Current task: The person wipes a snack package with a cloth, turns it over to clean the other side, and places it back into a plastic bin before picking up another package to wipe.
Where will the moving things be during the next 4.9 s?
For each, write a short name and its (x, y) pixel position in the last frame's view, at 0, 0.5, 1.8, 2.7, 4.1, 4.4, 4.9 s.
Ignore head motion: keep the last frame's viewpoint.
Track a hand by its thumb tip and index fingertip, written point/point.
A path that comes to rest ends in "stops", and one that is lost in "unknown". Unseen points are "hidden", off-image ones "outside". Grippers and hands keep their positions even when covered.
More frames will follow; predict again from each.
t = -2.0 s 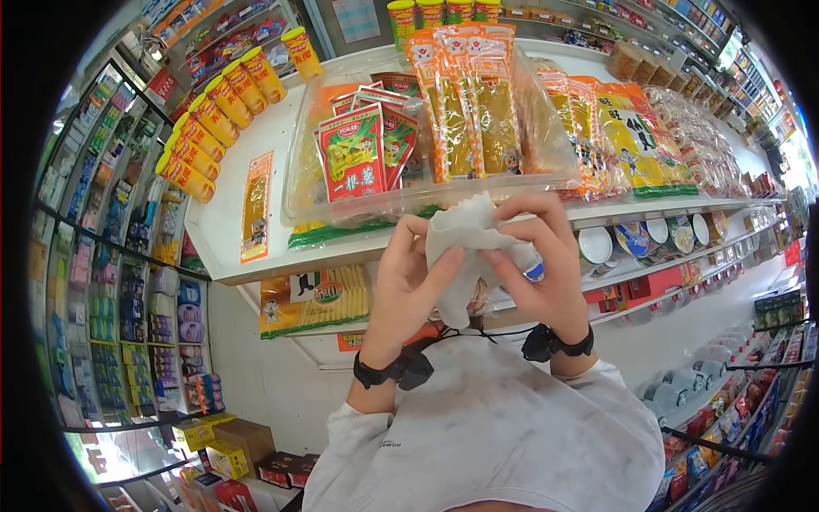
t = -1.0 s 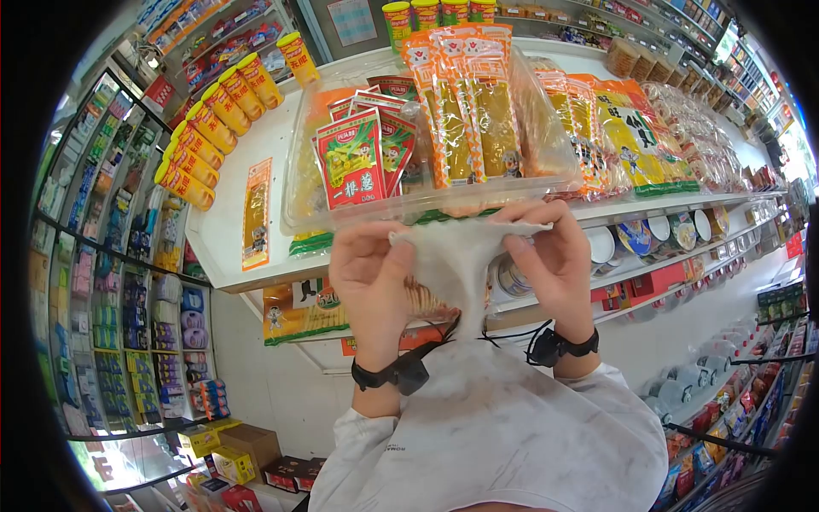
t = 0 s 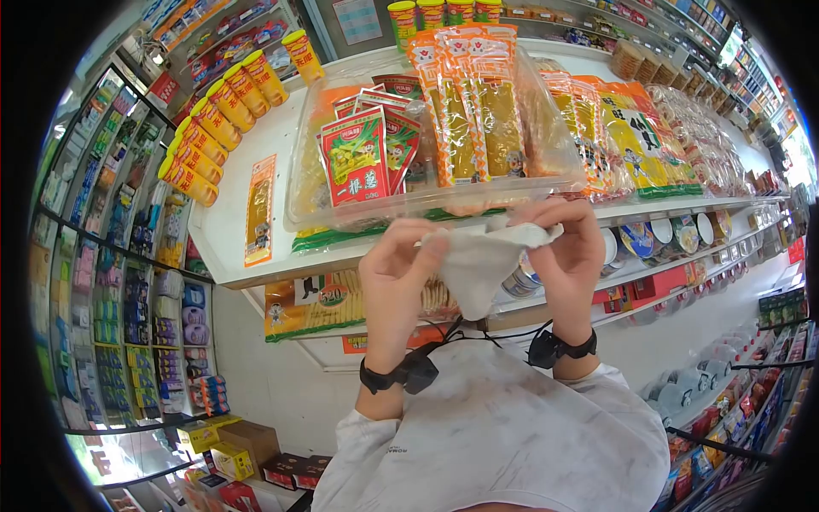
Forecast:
light gray cleaning cloth: (482, 259) (473, 262) (540, 234) (541, 266) (610, 206) (614, 212) (602, 209)
left hand: (439, 240)/(442, 236) (408, 222)/(412, 190) (412, 252)/(453, 260) (543, 301)/(535, 234) (499, 107)/(496, 106) (501, 109)/(494, 112) (515, 117)/(501, 105)
right hand: (527, 239)/(542, 219) (502, 263)/(511, 244) (571, 236)/(578, 204) (562, 255)/(576, 235) (619, 222)/(624, 194) (623, 228)/(627, 201) (616, 225)/(617, 198)

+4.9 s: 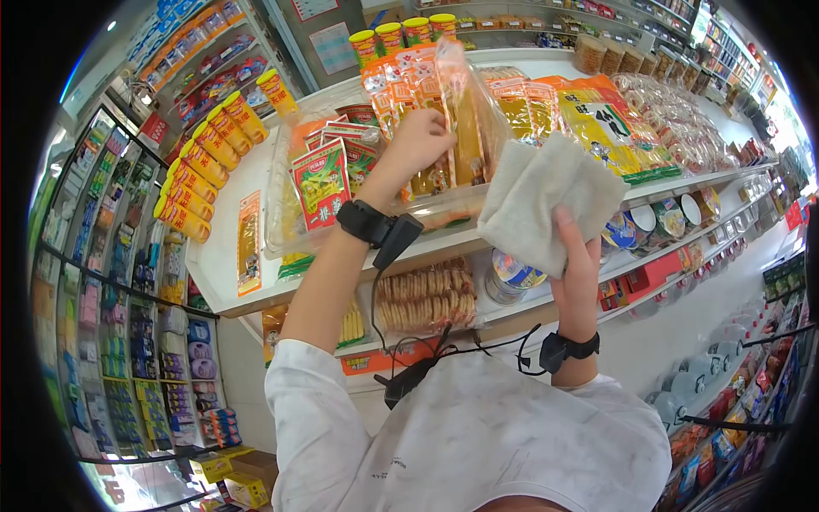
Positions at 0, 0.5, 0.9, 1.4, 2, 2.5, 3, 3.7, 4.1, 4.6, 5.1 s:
light gray cleaning cloth: (548, 201) (530, 202) (445, 262) (469, 243) (463, 243) (487, 158) (409, 238) (458, 212) (428, 251) (497, 208) (573, 153)
long orange-edged snack package: (463, 115) (427, 140) (441, 140) (438, 134) (467, 150) (434, 259) (325, 157) (273, 212) (361, 158) (447, 209) (415, 200)
left hand: (458, 129)/(446, 119) (418, 160)/(400, 136) (402, 207)/(408, 197) (421, 235)/(418, 224) (436, 277)/(430, 248) (388, 316)/(383, 306) (353, 268)/(325, 246) (324, 258)/(327, 247) (373, 265)/(356, 244) (415, 296)/(397, 292) (382, 294)/(368, 286)
right hand: (560, 215)/(565, 189) (509, 231)/(517, 185) (446, 262)/(454, 215) (463, 249)/(468, 219) (475, 233)/(475, 213) (517, 138)/(513, 123) (406, 265)/(402, 233) (454, 236)/(450, 204) (406, 271)/(407, 223) (467, 222)/(488, 176) (571, 149)/(581, 134)

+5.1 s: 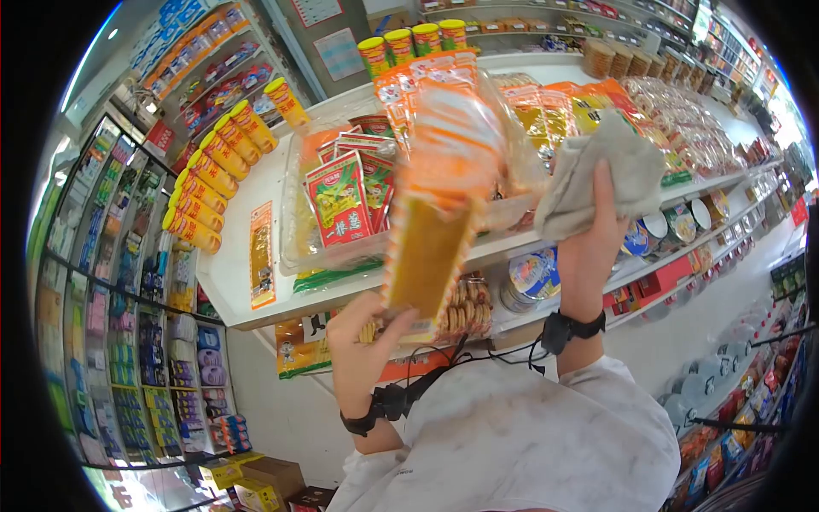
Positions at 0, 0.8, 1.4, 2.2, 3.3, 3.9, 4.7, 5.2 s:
light gray cleaning cloth: (599, 173) (601, 170) (461, 272) (457, 279) (620, 187) (613, 193) (610, 206) (486, 237)
long orange-edged snack package: (438, 218) (489, 265) (403, 180) (330, 185) (455, 119) (470, 130) stops
long orange-edged snack package: (426, 137) (426, 137) (426, 137) (426, 137) (426, 137) (433, 128) (371, 76) (400, 140)
left hand: (408, 315)/(393, 307) (425, 332)/(418, 319) (427, 265)/(370, 224) (338, 265)/(349, 238) (488, 151)/(462, 140) (486, 155)/(470, 139) (390, 125)/(369, 113) (388, 206)/(392, 196)
right hand: (598, 170)/(605, 153) (579, 165)/(586, 148) (430, 296)/(436, 210) (448, 284)/(438, 246) (624, 176)/(639, 168) (612, 180)/(620, 173) (612, 199)/(623, 184) (475, 256)/(471, 194)

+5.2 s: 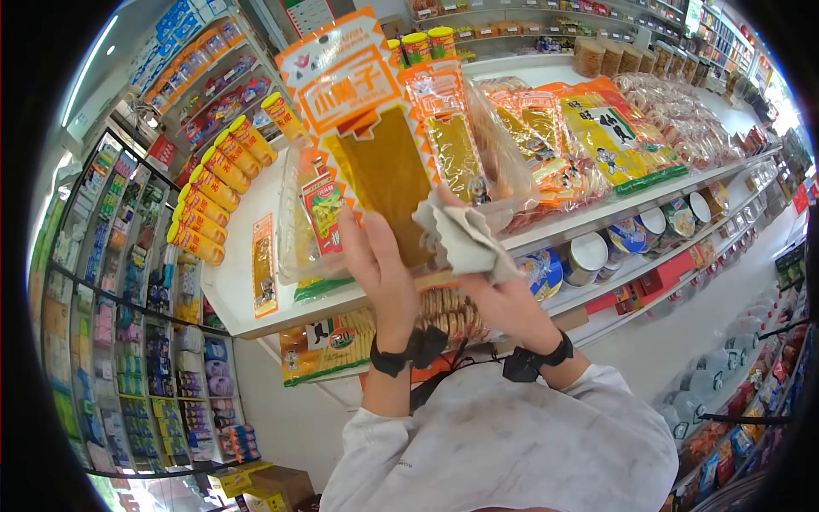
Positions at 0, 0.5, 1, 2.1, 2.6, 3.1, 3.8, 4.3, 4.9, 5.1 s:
light gray cleaning cloth: (463, 241) (432, 251) (425, 269) (544, 206) (492, 194) (446, 254) (450, 227) (477, 232) (541, 151) (583, 137)
long orange-edged snack package: (371, 154) (323, 172) (320, 173) (468, 225) (343, 210) (308, 194) (266, 232) (354, 172) (448, 227) (458, 238)
left hand: (370, 216)/(375, 205) (371, 218)/(352, 211) (364, 216)/(350, 210) (443, 293)/(436, 278) (394, 279)/(366, 250) (381, 247)/(325, 226) (354, 244)/(348, 244) (402, 266)/(386, 247) (427, 302)/(417, 287) (405, 300)/(396, 285)
right hand: (454, 259)/(448, 200) (445, 269)/(448, 213) (428, 301)/(433, 229) (513, 210)/(521, 175) (505, 205)/(500, 172) (423, 276)/(420, 240) (446, 244)/(447, 200) (446, 245)/(451, 215) (498, 172)/(514, 125) (557, 155)/(588, 110)

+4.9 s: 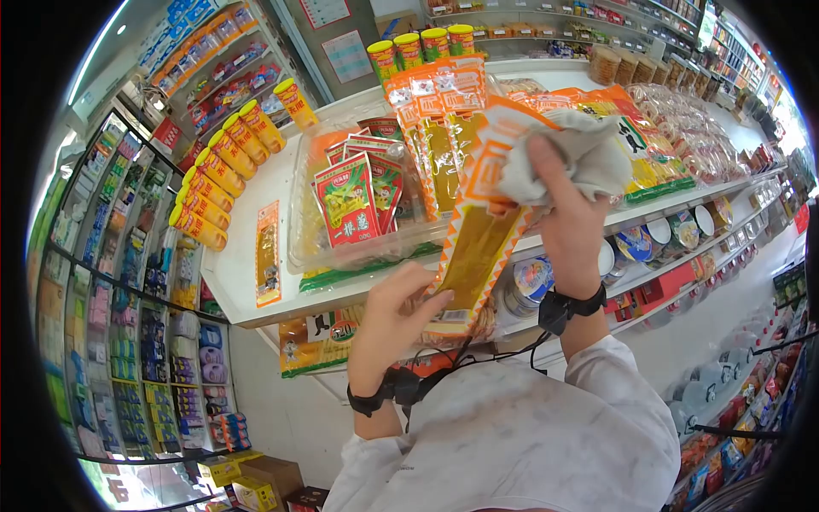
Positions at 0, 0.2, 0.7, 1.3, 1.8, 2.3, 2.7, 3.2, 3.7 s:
light gray cleaning cloth: (573, 156) (610, 145) (510, 220) (493, 218) (541, 223) (633, 186) (580, 174) (564, 221) (554, 187)
long orange-edged snack package: (486, 224) (500, 237) (429, 145) (328, 175) (478, 190) (501, 239) (474, 197) (509, 204) (507, 230)
left hand: (446, 299)/(437, 283) (424, 296)/(416, 281) (420, 246)/(387, 198) (364, 234)/(364, 219) (454, 266)/(447, 251) (446, 296)/(441, 268) (450, 276)/(435, 239) (494, 287)/(471, 220) (487, 285)/(484, 229)
right hand: (530, 173)/(549, 128) (584, 161)/(617, 120) (464, 237)/(475, 204) (473, 240)/(475, 201) (499, 226)/(512, 198) (605, 181)/(625, 157) (609, 185)/(584, 160) (524, 202)/(520, 183) (567, 217)/(559, 168)

